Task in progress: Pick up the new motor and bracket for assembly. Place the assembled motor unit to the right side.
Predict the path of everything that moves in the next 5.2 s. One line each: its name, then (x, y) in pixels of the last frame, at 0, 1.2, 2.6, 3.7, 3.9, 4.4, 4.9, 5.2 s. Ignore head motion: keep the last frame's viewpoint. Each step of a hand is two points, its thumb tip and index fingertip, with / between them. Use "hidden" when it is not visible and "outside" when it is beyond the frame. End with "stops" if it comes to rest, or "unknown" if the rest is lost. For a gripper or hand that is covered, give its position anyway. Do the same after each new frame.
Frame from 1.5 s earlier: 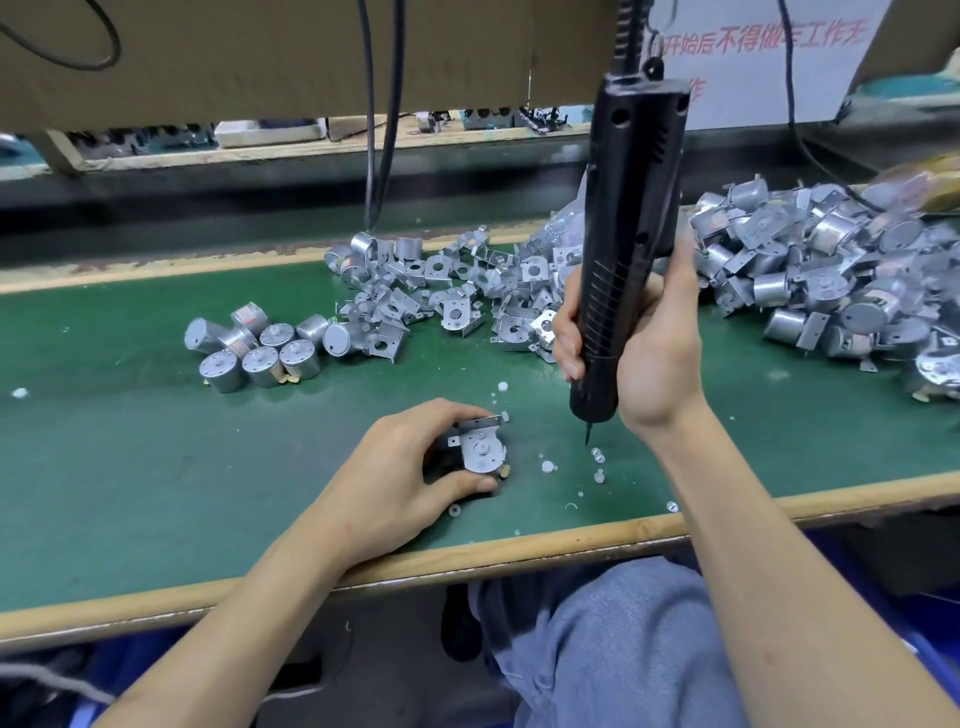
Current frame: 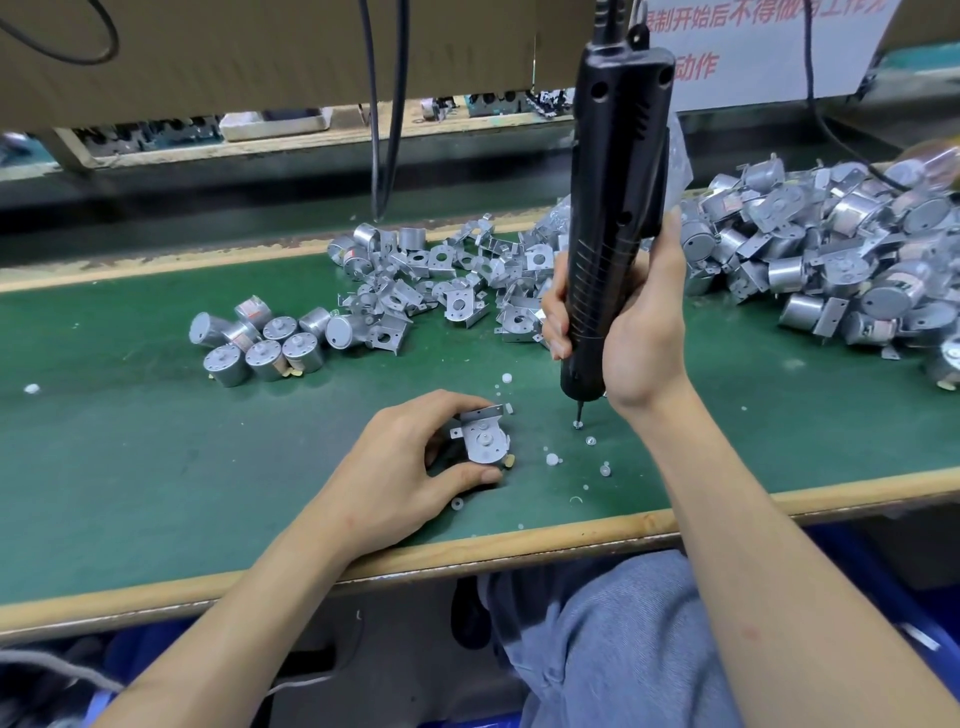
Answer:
black electric screwdriver: (609, 222) (491, 197) (520, 126) (487, 33) (487, 33) (457, 146) (566, 197) (626, 222)
silver cylindrical motor: (302, 351) (302, 351) (302, 351) (302, 351) (302, 351) (299, 348) (379, 383) (379, 384)
silver cylindrical motor: (266, 359) (266, 359) (266, 359) (266, 359) (266, 359) (267, 353) (351, 398) (352, 402)
bunch of silver motors: (247, 327) (247, 327) (247, 327) (247, 327) (247, 327) (259, 324) (321, 358) (316, 364)
left hand: (503, 471)/(494, 412) (504, 465)/(494, 420) (511, 454)/(489, 411) (397, 367)/(375, 338) (309, 361)/(241, 332) (329, 362)/(301, 302) (406, 397)/(356, 356) (389, 401)/(358, 370)
right hand: (651, 216)/(553, 290) (549, 209)/(448, 310) (501, 265)/(521, 244) (696, 181)/(699, 198) (505, 170)/(600, 126) (382, 154)/(408, 149) (490, 155)/(515, 183) (549, 193)/(566, 205)

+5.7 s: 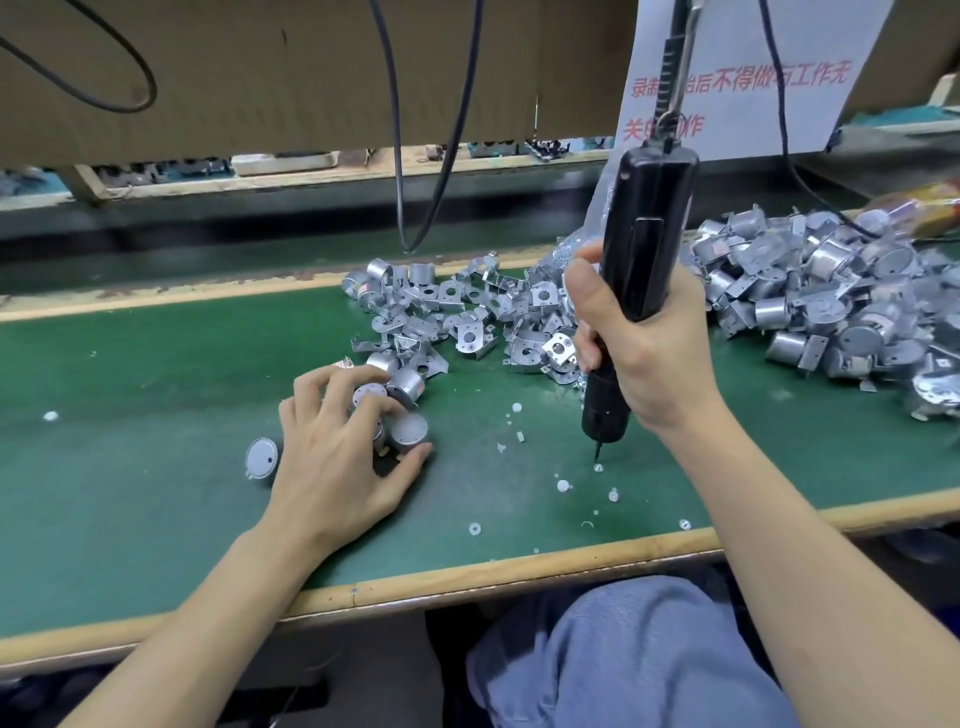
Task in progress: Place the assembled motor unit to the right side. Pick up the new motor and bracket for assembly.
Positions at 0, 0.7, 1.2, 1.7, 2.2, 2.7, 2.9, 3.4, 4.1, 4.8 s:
black electric screwdriver: (634, 293) (629, 280) (648, 278) (647, 286) (649, 290) (658, 288) (657, 286) (648, 277) (622, 202) (630, 218)
silver cylindrical motor: (408, 431) (424, 446) (427, 448) (425, 450) (425, 450) (541, 423) stops
metal mounting bracket: hidden hidden hidden hidden hidden hidden hidden hidden (511, 359) (542, 408)
left hand: (427, 447)/(396, 419) (442, 463)/(422, 435) (440, 462)/(424, 436) (441, 461)/(416, 443) (446, 458)/(421, 443) (567, 437)/(528, 411) (544, 372)/(523, 367) (542, 346)/(541, 345) (532, 372)/(511, 353) (554, 439)/(555, 392)
right hand: (569, 267)/(578, 274) (563, 253)/(570, 265) (580, 257)/(584, 267) (580, 263)/(584, 275) (579, 267)/(586, 288) (667, 232)/(589, 285) (701, 228)/(589, 284) (708, 218)/(586, 287) (642, 161)/(581, 216) (627, 188)/(586, 227)

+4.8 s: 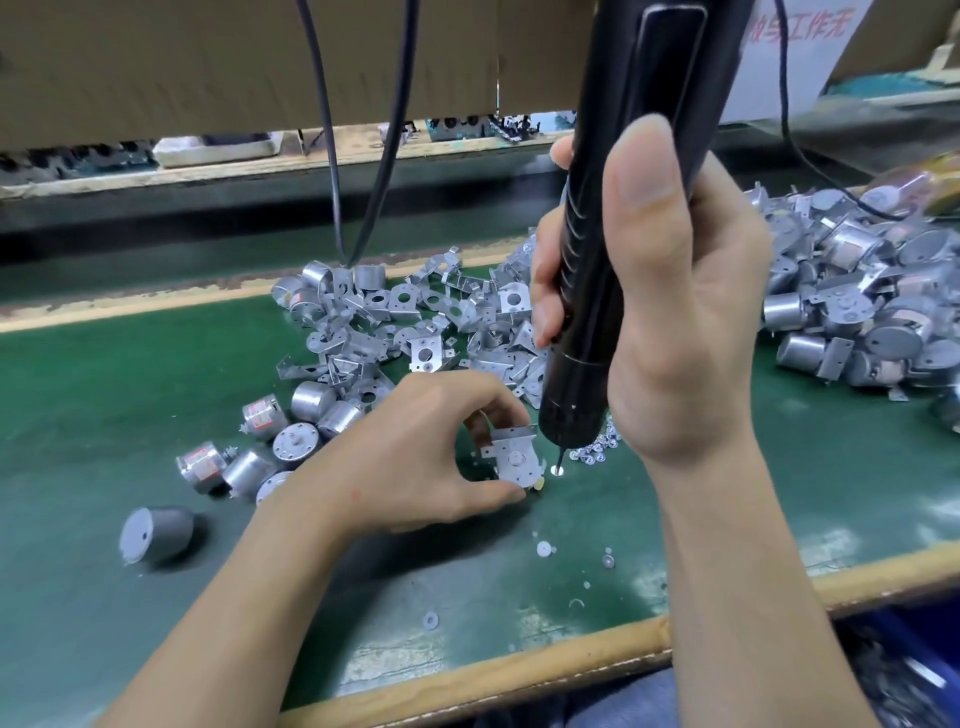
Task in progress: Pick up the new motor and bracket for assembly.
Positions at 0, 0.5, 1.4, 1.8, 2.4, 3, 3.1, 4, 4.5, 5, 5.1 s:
black electric screwdriver: (627, 195) (586, 200) (581, 211) (548, 224) (691, 172) (697, 218) (695, 217) (660, 243) (666, 225) (684, 201) (678, 203)
silver cylindrical motor: (521, 470) (520, 470) (520, 473) (520, 475) (516, 465) (515, 464) (515, 464) (515, 463) (526, 464) (543, 480) (543, 481)
metal mounting bracket: (513, 452) (510, 455) (511, 461) (511, 465) (510, 451) (511, 447) (513, 451) (513, 450) (524, 451) (541, 467) (540, 468)
left hand: (531, 491)/(529, 431) (524, 487)/(509, 436) (529, 488)/(523, 436) (526, 482)/(514, 440) (530, 492)/(514, 430) (536, 463)/(517, 434) (544, 491)/(518, 433) (535, 491)/(514, 435) (542, 490)/(522, 431) (559, 512)/(539, 452) (561, 512)/(540, 450)
right hand: (621, 146)/(559, 213) (575, 170)/(525, 230) (579, 165)/(506, 260) (532, 185)/(490, 282) (799, 115)/(596, 205) (702, 160)/(622, 237) (698, 164)/(617, 237) (665, 187)/(601, 250) (678, 174)/(603, 248) (733, 128)/(603, 240) (716, 131)/(604, 244)

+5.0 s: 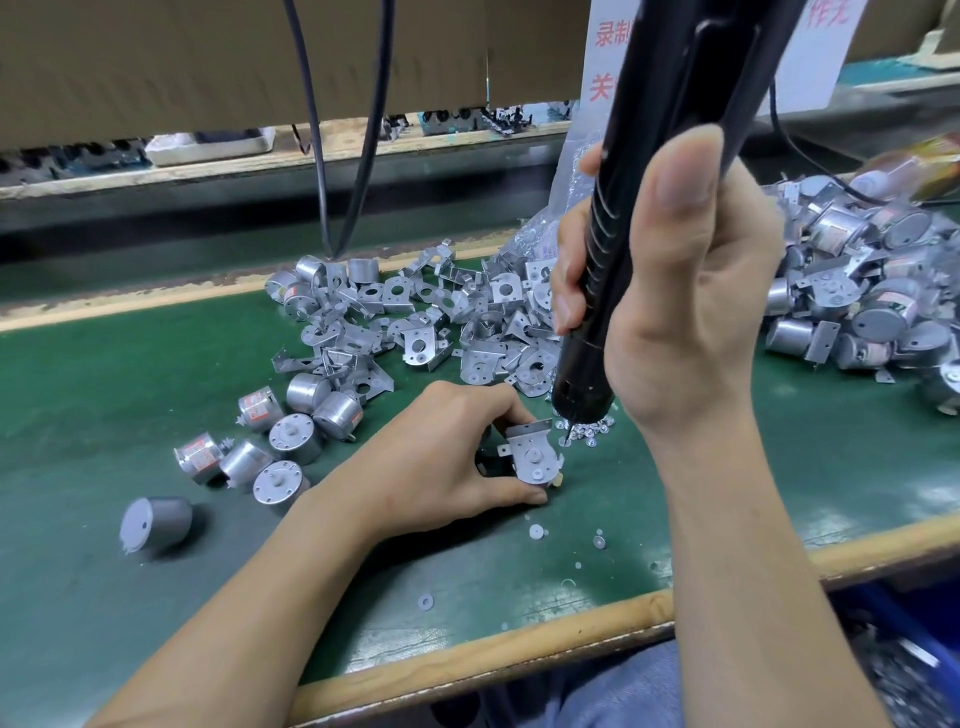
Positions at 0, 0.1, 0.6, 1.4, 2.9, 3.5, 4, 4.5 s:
black electric screwdriver: (654, 180) (648, 184) (654, 199) (615, 185) (582, 196) (585, 199) (576, 203) (539, 201)
left hand: (551, 495)/(531, 438) (553, 496)/(532, 436) (554, 491)/(528, 435) (555, 493)/(526, 437) (557, 487)/(531, 424) (556, 487)/(528, 428) (559, 488)/(535, 423) (557, 482)/(543, 415)
right hand: (689, 104)/(583, 223) (673, 108)/(585, 227) (674, 127)/(592, 220) (660, 91)/(550, 171) (594, 135)/(528, 227) (597, 137)/(534, 233) (590, 137)/(528, 232) (539, 145)/(500, 219)

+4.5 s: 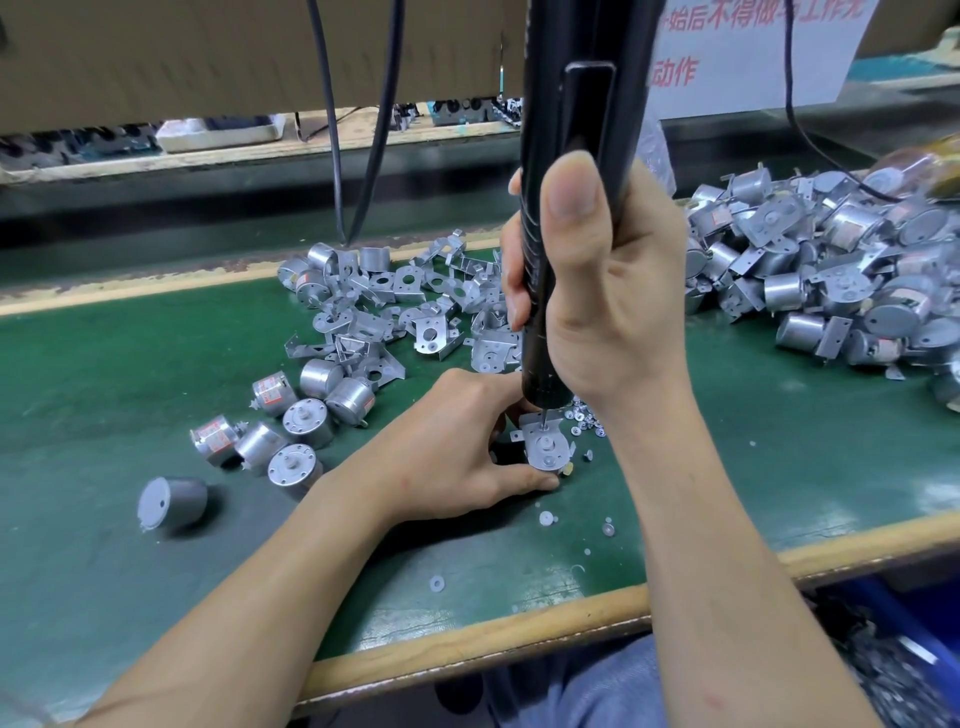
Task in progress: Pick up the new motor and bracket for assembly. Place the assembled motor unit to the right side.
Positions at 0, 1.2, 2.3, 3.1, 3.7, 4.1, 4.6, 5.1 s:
black electric screwdriver: (573, 180) (579, 4) (579, 4) (707, 209) (694, 228) (677, 228) (686, 231) (678, 232)
silver cylindrical motor: (547, 453) (593, 455) hidden hidden hidden hidden hidden hidden
metal mounting bracket: (545, 441) (585, 438) hidden hidden hidden hidden hidden hidden
silver cylindrical motor: (294, 470) (294, 470) (294, 459) (474, 480) stops
left hand: (568, 470)/(554, 404) (587, 482)/(592, 423) (307, 489)/(283, 467) (500, 494)/(477, 467) (498, 500)/(474, 464) (498, 497)/(475, 463) (479, 378)/(457, 338) (506, 351)/(511, 319)
right hand: (572, 125)/(522, 204) (578, 456)/(567, 435) (485, 163)/(566, 110) (705, 130)/(582, 267) (706, 155)/(581, 290) (686, 158)/(565, 283) (714, 166)/(577, 296) (709, 164)/(573, 294)

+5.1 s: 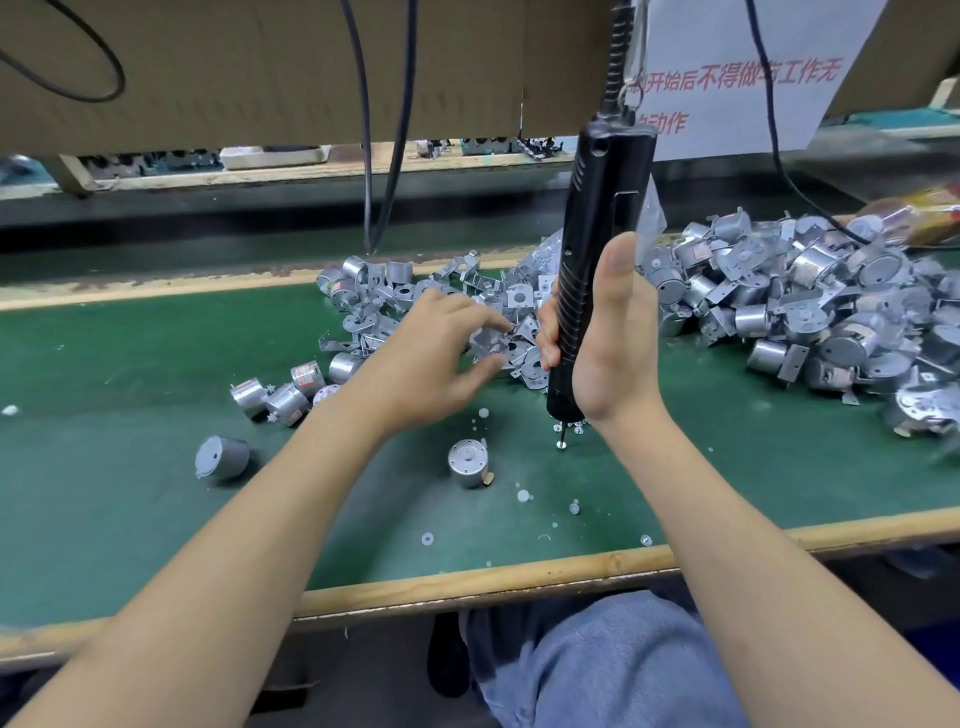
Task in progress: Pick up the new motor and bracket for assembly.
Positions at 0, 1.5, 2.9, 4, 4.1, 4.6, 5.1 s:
black electric screwdriver: (594, 270) (456, 244) (400, 271) (608, 303) (596, 313) (598, 323) (597, 299)
metal mounting bracket: (489, 344) (462, 455) (458, 460) (470, 446) stops
left hand: (501, 356)/(507, 330) (469, 475)/(471, 437) (478, 475)/(457, 453) (475, 458)/(470, 440) (483, 468)/(476, 434) (483, 490)/(474, 433) (485, 487)/(475, 437)
right hand: (623, 226)/(552, 310) (496, 219)/(452, 314) (441, 256)/(423, 348) (690, 243)/(556, 348) (682, 274)/(547, 349) (679, 287)/(552, 352) (680, 260)/(549, 330)

